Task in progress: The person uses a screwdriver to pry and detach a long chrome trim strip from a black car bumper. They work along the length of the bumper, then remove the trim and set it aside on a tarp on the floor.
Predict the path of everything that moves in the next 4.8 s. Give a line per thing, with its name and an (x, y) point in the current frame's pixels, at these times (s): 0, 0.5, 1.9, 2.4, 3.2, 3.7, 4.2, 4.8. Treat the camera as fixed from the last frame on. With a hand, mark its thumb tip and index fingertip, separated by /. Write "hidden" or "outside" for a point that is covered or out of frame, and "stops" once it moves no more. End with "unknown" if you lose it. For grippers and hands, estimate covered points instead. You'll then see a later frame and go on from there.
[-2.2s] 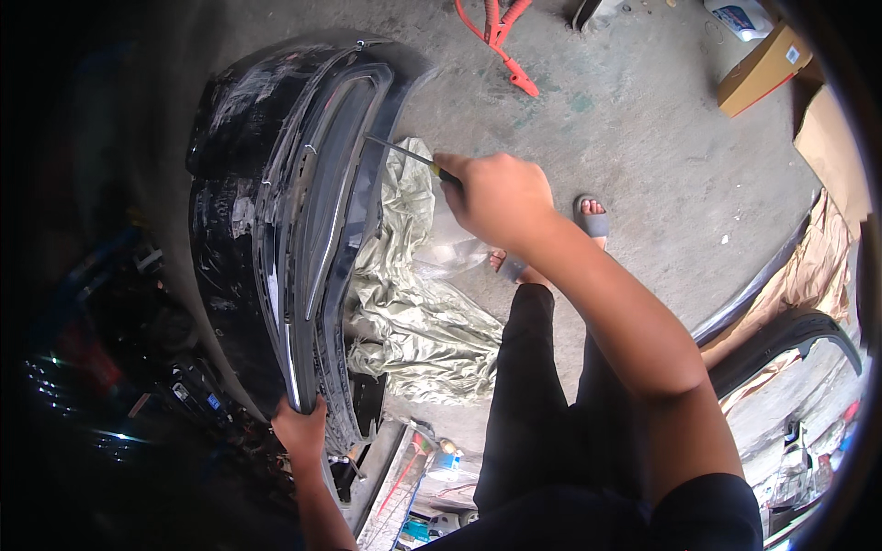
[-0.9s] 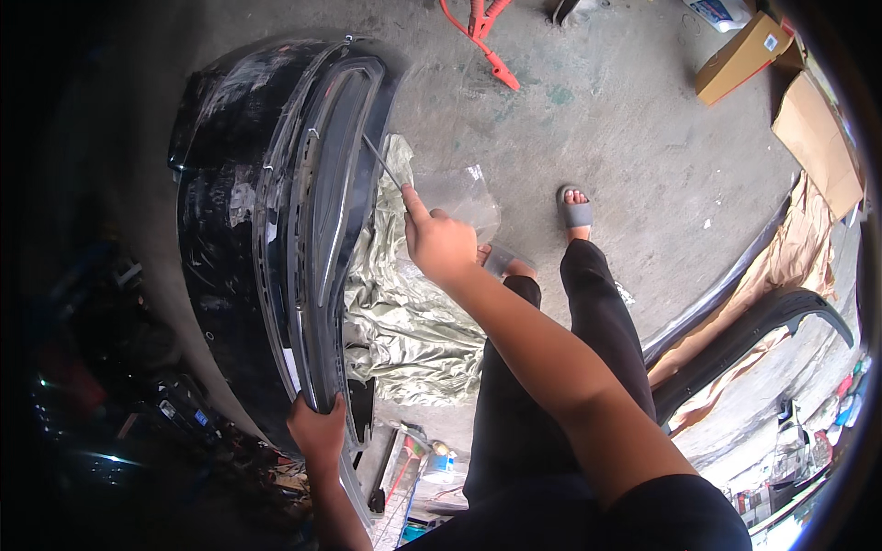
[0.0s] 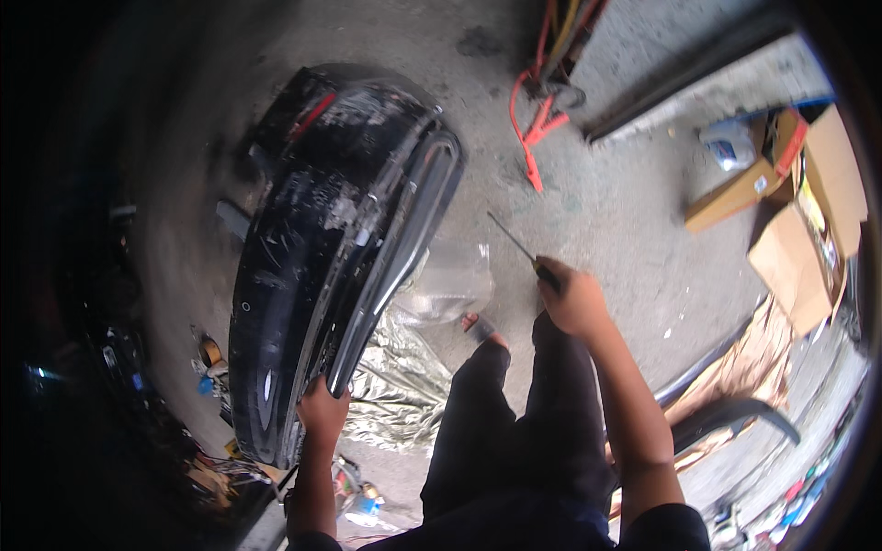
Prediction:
screwdriver with black and yellow handle: (531, 258) (462, 140) (391, 110) (536, 175) (472, 200) (450, 201) (469, 236) (476, 198)
long black and chrome trim strip: (347, 344) (373, 353) (388, 368) (373, 358) (326, 357) (332, 360) (316, 353) (308, 343)
left hand: (345, 389)/(327, 385) (356, 395)/(343, 391) (362, 412)/(352, 417) (359, 404)/(350, 405) (331, 400)/(315, 399) (330, 397)/(319, 390) (331, 408)/(322, 402) (326, 396)/(318, 394)
right hand: (540, 281)/(538, 254) (491, 148)/(479, 136) (384, 95)/(378, 90) (542, 190)/(544, 180) (478, 202)/(465, 208) (452, 214)/(447, 222) (477, 246)/(468, 244) (482, 205)/(476, 209)

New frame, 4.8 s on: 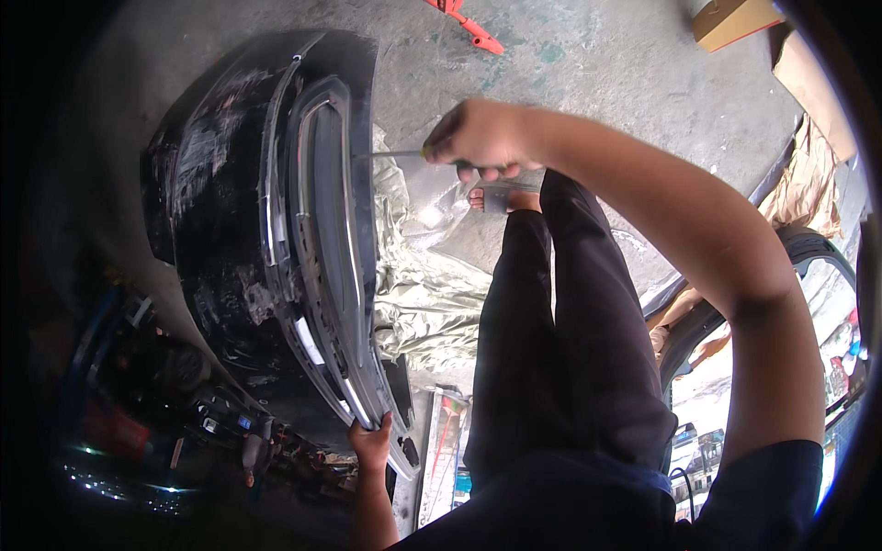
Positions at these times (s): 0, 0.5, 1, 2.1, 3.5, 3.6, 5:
screwdriver with black and yellow handle: (418, 153) (393, 191) (433, 128) (371, 114) hidden hidden (383, 167)
long black and chrome trim strip: (345, 375) (327, 387) (329, 384) (373, 363) (341, 375) stops
left hand: (388, 414)/(380, 414) (395, 423)/(383, 418) (387, 415)/(378, 417) (395, 411)/(386, 413) (400, 415)/(391, 420) (399, 414)/(391, 419) (409, 416)/(399, 418)
right hand: (431, 162)/(428, 164) (407, 197)/(414, 203) (453, 138)/(455, 130) (391, 112)/(422, 101) (360, 120)/(361, 109) (349, 107)/(352, 96) (387, 180)/(399, 174)

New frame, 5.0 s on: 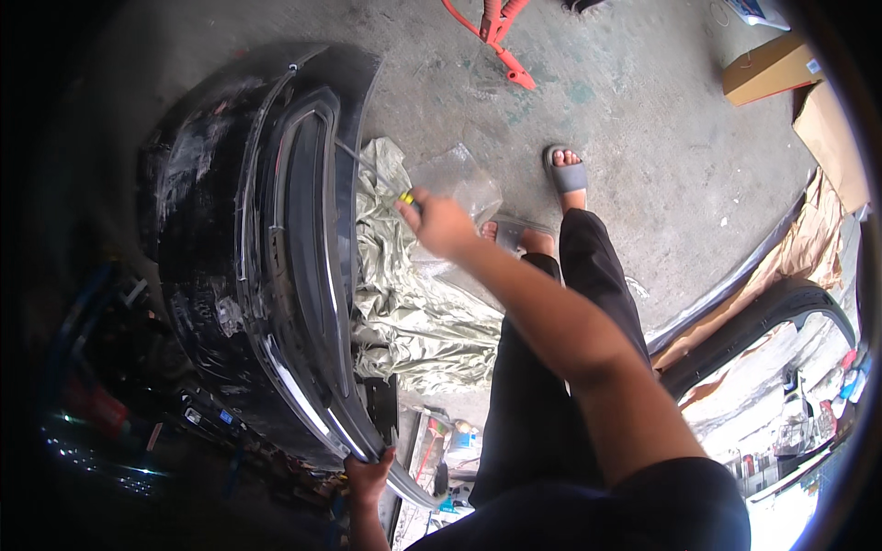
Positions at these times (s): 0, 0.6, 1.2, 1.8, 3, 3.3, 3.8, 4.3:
screwdriver with black and yellow handle: (393, 190) (387, 187) (284, 116) hidden hidden (188, 170) (202, 155) (247, 95)
long black and chrome trim strip: (328, 405) (327, 424) (391, 374) (406, 381) (411, 385) (414, 391) (415, 419) (411, 445)
left hand: (392, 450)/(381, 450) (395, 467)/(374, 459) (404, 442)/(394, 437) (406, 458)/(399, 456) (411, 457)/(396, 448) (415, 466)/(394, 460) (404, 501)/(394, 507) (422, 501)/(419, 513)
right hand: (395, 205)/(409, 199) (393, 199)/(407, 201) (326, 108)/(294, 101) (310, 154)/(313, 151) (252, 208)/(258, 203) (172, 165)/(177, 163) (179, 161)/(181, 156) (242, 79)/(235, 80)

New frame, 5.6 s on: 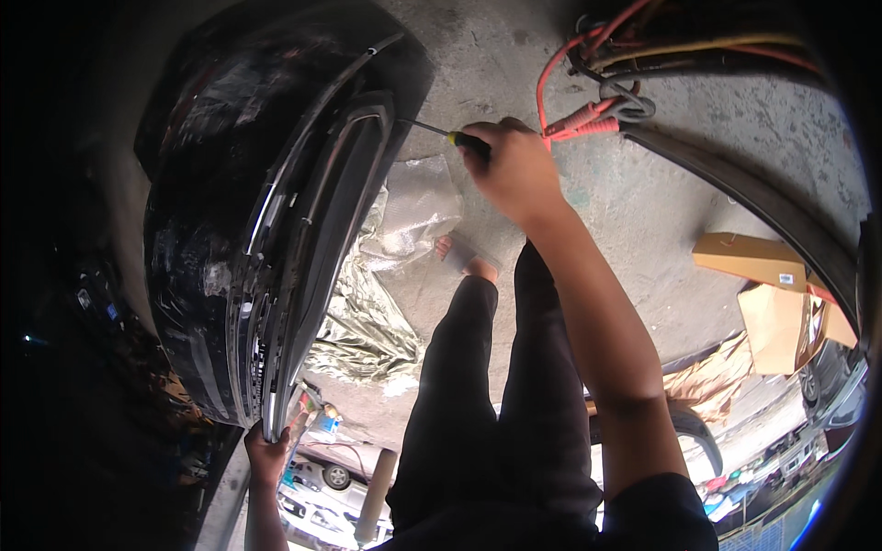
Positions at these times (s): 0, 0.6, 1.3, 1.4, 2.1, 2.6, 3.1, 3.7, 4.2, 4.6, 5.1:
screwdriver with black and yellow handle: (448, 135) (413, 107) (424, 99) (426, 98) (436, 91) (449, 89) (434, 113) (409, 154) (453, 167) (451, 160) (421, 146)
long black and chrome trim strip: (285, 369) (294, 374) (314, 374) (313, 375) (287, 370) (280, 373) (278, 380) (255, 387) (252, 382) (259, 380) (278, 384)
left hand: (287, 433)/(276, 426) (302, 433)/(291, 429) (300, 430)/(292, 432) (302, 430)/(294, 432) (286, 435)/(279, 435) (285, 435)/(277, 434) (292, 435)/(283, 435) (282, 433)/(274, 428) (288, 431)/(280, 428) (290, 432)/(283, 431) (292, 438)/(285, 439)
right hand: (468, 151)/(468, 133) (449, 127)/(436, 119) (394, 121)/(385, 120) (412, 117)/(405, 113) (455, 103)/(473, 90) (469, 100)/(480, 87) (369, 144)/(372, 140) (402, 187)/(403, 164) (472, 186)/(465, 187) (474, 172)/(464, 169) (448, 178)/(451, 178)

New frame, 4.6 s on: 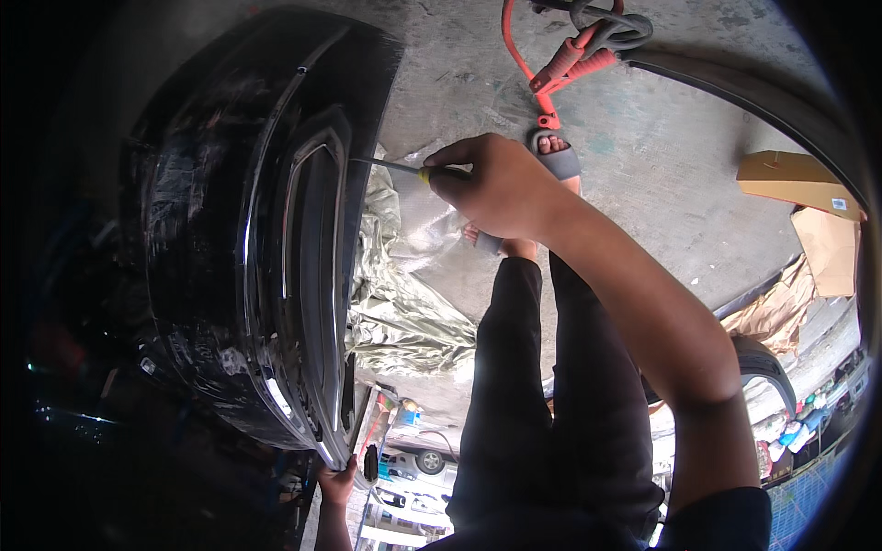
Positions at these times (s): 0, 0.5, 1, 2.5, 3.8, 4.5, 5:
screwdriver with black and yellow handle: (415, 171) (381, 163) (392, 213) (376, 216) (372, 212) (373, 202) (383, 205)
long black and chrome trim strip: (316, 416) (333, 415) (279, 424) (326, 432) (343, 412) (343, 414) (366, 417)
left hand: (354, 457)/(347, 457) (356, 463)/(349, 465) (342, 507)/(324, 498) (366, 501)/(349, 496) (361, 486)/(343, 475) (356, 489)/(342, 482) (365, 484)/(355, 486)
right hand: (444, 178)/(436, 174) (421, 191)/(428, 186) (401, 239)/(404, 221) (384, 230)/(392, 243) (376, 216)/(378, 239) (372, 210)/(395, 226) (391, 195)/(395, 227)

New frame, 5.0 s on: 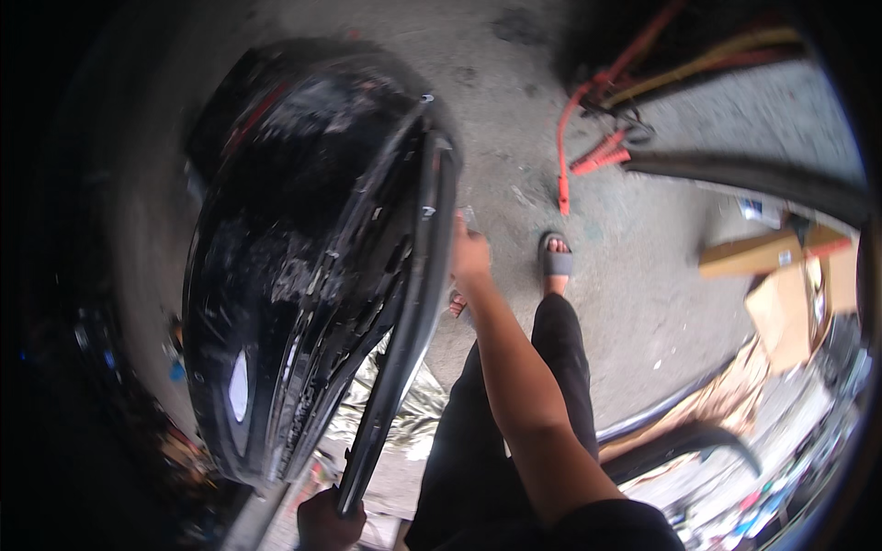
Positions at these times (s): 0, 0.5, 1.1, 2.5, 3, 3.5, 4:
screwdriver with black and yellow handle: (453, 217) (464, 220) hidden (657, 293) (630, 293) (638, 301) (494, 195)
long black and chrome trim strip: (378, 420) (447, 453) (446, 462) (349, 415) (367, 441) (363, 419) (346, 423)
left hand: (360, 502)/(345, 504) (389, 514)/(375, 520) (364, 521)/(354, 516) (350, 437)/(346, 426) (371, 468)/(363, 456) (368, 477)/(356, 470) (347, 480)/(332, 470)
right hand: (456, 214)/(444, 247) (475, 210)/(461, 241) (473, 224)/(453, 246) (647, 329)/(664, 344) (627, 345)/(651, 333) (649, 331)/(652, 331) (509, 205)/(501, 199)

